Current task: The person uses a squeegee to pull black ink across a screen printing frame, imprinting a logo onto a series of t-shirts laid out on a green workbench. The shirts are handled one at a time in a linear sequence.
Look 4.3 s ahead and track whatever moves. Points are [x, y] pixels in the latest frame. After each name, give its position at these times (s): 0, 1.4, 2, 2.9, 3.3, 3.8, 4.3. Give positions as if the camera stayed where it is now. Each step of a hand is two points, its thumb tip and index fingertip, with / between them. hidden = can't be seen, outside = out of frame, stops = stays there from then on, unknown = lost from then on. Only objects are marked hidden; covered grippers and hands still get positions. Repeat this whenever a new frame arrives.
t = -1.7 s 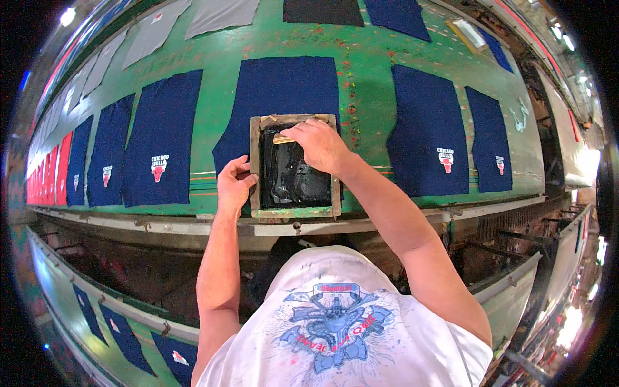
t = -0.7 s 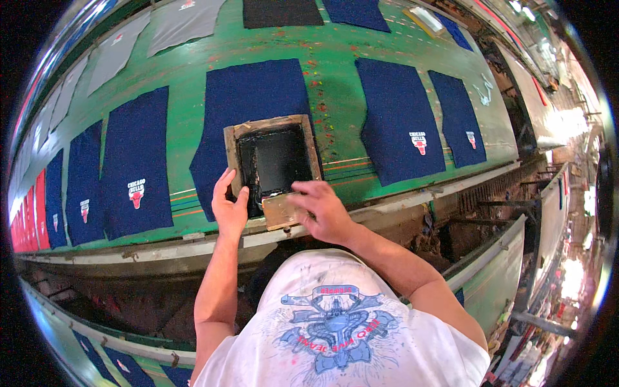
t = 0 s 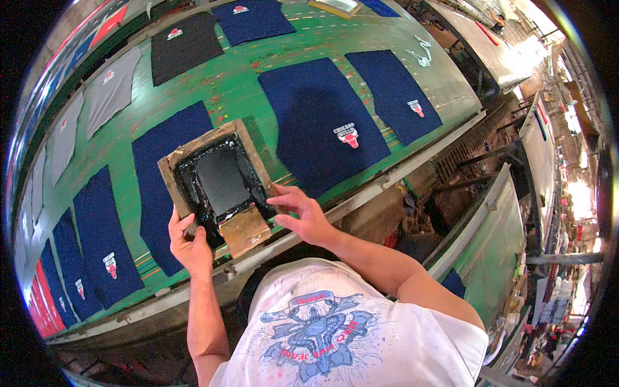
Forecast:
wooden screen printing frame: [219, 186] [345, 143] [347, 144] [343, 145] stops
wooden squeegee: [245, 230] [367, 172] [367, 172] [366, 167] [349, 131] [359, 158] [372, 170]
left hand: [200, 230]/[193, 214] [326, 173]/[324, 165] [326, 173]/[325, 166] [327, 173]/[327, 168] stops
right hand: [277, 218]/[270, 200] [388, 160]/[382, 152] [389, 158]/[385, 147] [379, 169]/[368, 163] [359, 131]/[348, 129] [369, 161]/[356, 157] [383, 163]/[378, 139]

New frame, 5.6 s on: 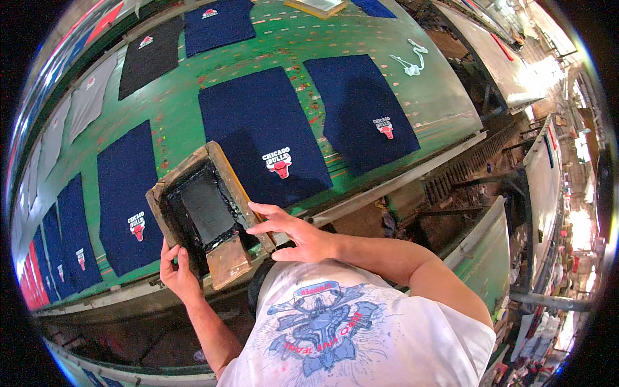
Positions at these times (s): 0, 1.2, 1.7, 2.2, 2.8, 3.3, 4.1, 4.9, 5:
wooden screen printing frame: [208, 211] [383, 134] [383, 133] [382, 135] [380, 136] [381, 136] [380, 136] [379, 128] [373, 131]
wooden squeegee: [229, 261] [402, 169] [401, 165] [400, 164] [398, 164] [382, 124] [395, 163] [395, 169] [390, 174]
left hand: [182, 250]/[180, 248] [370, 163]/[373, 157] [370, 158]/[372, 154] [366, 158]/[367, 155] [366, 158]/[367, 155] [365, 159]/[367, 156] [365, 158]/[367, 156] [369, 159]/[374, 156] [359, 165]/[364, 161]
right hand: [276, 258]/[250, 233] [418, 159]/[413, 144] [418, 155]/[412, 141] [417, 155]/[411, 139] [410, 172]/[402, 159] [394, 123]/[385, 120] [408, 169]/[397, 162] [415, 149]/[408, 133] [414, 154]/[406, 135]

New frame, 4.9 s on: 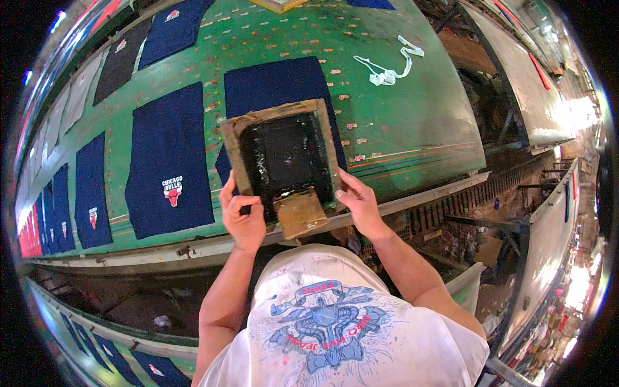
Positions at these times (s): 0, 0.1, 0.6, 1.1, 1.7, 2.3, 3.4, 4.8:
wooden screen printing frame: [282, 163] [266, 167] [189, 200] [199, 202] [335, 188] [407, 165] [529, 150] [569, 193]
wooden squeegee: [300, 214] [285, 221] [209, 260] [209, 261] [324, 262] [388, 242] [525, 185] [561, 181]
left hand: [256, 201]/[256, 201] [238, 207]/[237, 207] [169, 248]/[163, 247] [173, 240]/[167, 241] [248, 240]/[249, 238] [325, 213]/[324, 215] [509, 166]/[514, 165] [563, 168]/[565, 165]
right hand: [336, 193]/[337, 169] [328, 201]/[326, 174] [259, 258]/[242, 211] [260, 268]/[245, 219] [415, 255]/[410, 209] [468, 239]/[462, 199] [548, 189]/[542, 171] [566, 206]/[568, 211]

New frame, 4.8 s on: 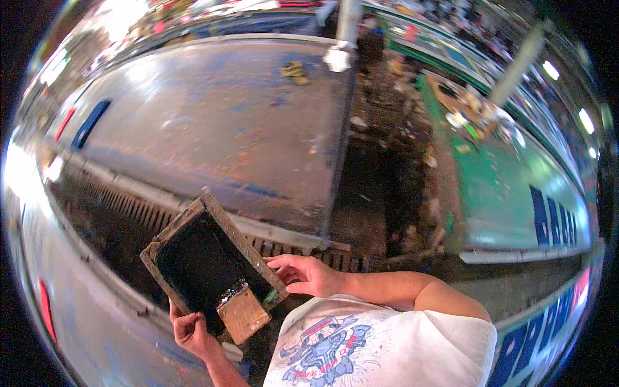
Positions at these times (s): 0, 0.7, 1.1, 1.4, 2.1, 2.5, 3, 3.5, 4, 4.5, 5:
wooden screen printing frame: [210, 266] [239, 294] [219, 305] [245, 307] [338, 303] [396, 317] [400, 323] [428, 336] [496, 323] [502, 307] [535, 275]
wooden squeegee: [243, 314] [228, 344] [191, 345] [210, 347] [334, 361] [396, 376] [411, 383] [444, 383] [503, 357] [511, 342] [545, 300]
left hand: [199, 313]/[195, 318] [196, 303]/[193, 304] [179, 290]/[175, 289] [201, 291]/[198, 291] [275, 317]/[273, 319] [318, 354]/[310, 346] [336, 364]/[335, 368] [374, 378]/[379, 383] [461, 363]/[463, 362] [469, 345]/[474, 330] [517, 301]/[523, 290]
right hand: [285, 290]/[267, 266] [269, 352]/[274, 331] [224, 366]/[239, 353] [244, 368]/[267, 352] [368, 359]/[377, 327] [431, 359]/[430, 325] [437, 359]/[437, 328] [462, 356]/[459, 327] [510, 336]/[508, 316] [517, 326]/[514, 306] [542, 294]/[544, 280]

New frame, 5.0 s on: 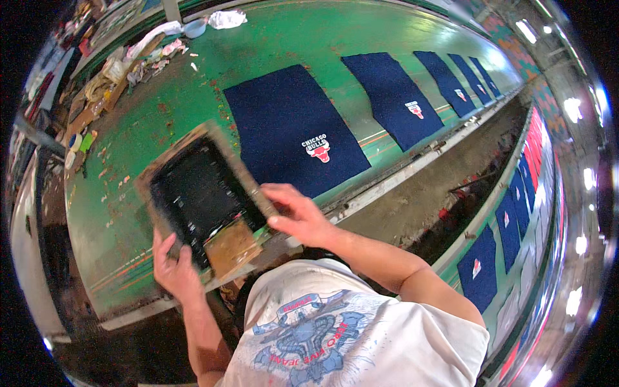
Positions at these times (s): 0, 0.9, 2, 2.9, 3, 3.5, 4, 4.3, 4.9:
wooden screen printing frame: [204, 200] [324, 146] [326, 146] [323, 149] [319, 151] [315, 151] [322, 149] stops
wooden squeegee: [232, 249] [356, 174] stops
left hand: [186, 251]/[174, 236] [303, 180]/[303, 174] [304, 176]/[304, 172] [302, 182]/[298, 176] [300, 184]/[295, 176] [295, 185]/[292, 178] [301, 179]/[300, 176] stops
right hand: [269, 221]/[262, 191] [372, 165]/[367, 147] [373, 160]/[368, 144] [376, 159]/[367, 149] [382, 154]/[374, 145] [399, 145]/[390, 137] [396, 160]/[387, 151] [395, 167]/[387, 158] [386, 175]/[386, 171]

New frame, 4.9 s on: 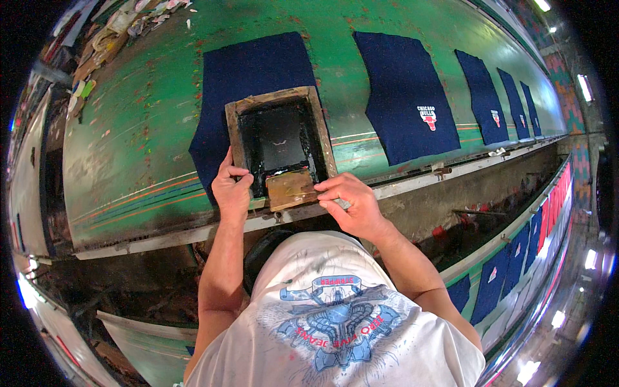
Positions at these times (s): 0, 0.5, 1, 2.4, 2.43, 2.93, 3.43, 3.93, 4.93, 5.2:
wooden screen printing frame: [280, 146] [279, 146] [279, 146] [279, 149] [279, 149] [279, 145] [315, 120] [420, 118] [424, 123] [427, 123]
wooden squeegee: [291, 190] [288, 189] [287, 185] [288, 190] [287, 190] [290, 190] [326, 176] [431, 158] [436, 157] [440, 157]
left hand: [250, 175]/[246, 174] [249, 177]/[245, 176] [250, 177]/[245, 177] [247, 174]/[243, 157] [247, 173]/[243, 156] [245, 172]/[248, 162] [270, 154]/[270, 148] [393, 137]/[396, 136] stops
right hand: [324, 203]/[324, 199] [305, 205]/[289, 192] [300, 196]/[283, 183] [298, 202]/[280, 189] [299, 204]/[281, 190] [324, 184]/[325, 158] [367, 177]/[367, 149] [452, 157]/[449, 143] [453, 160]/[451, 145] [456, 157]/[456, 141]

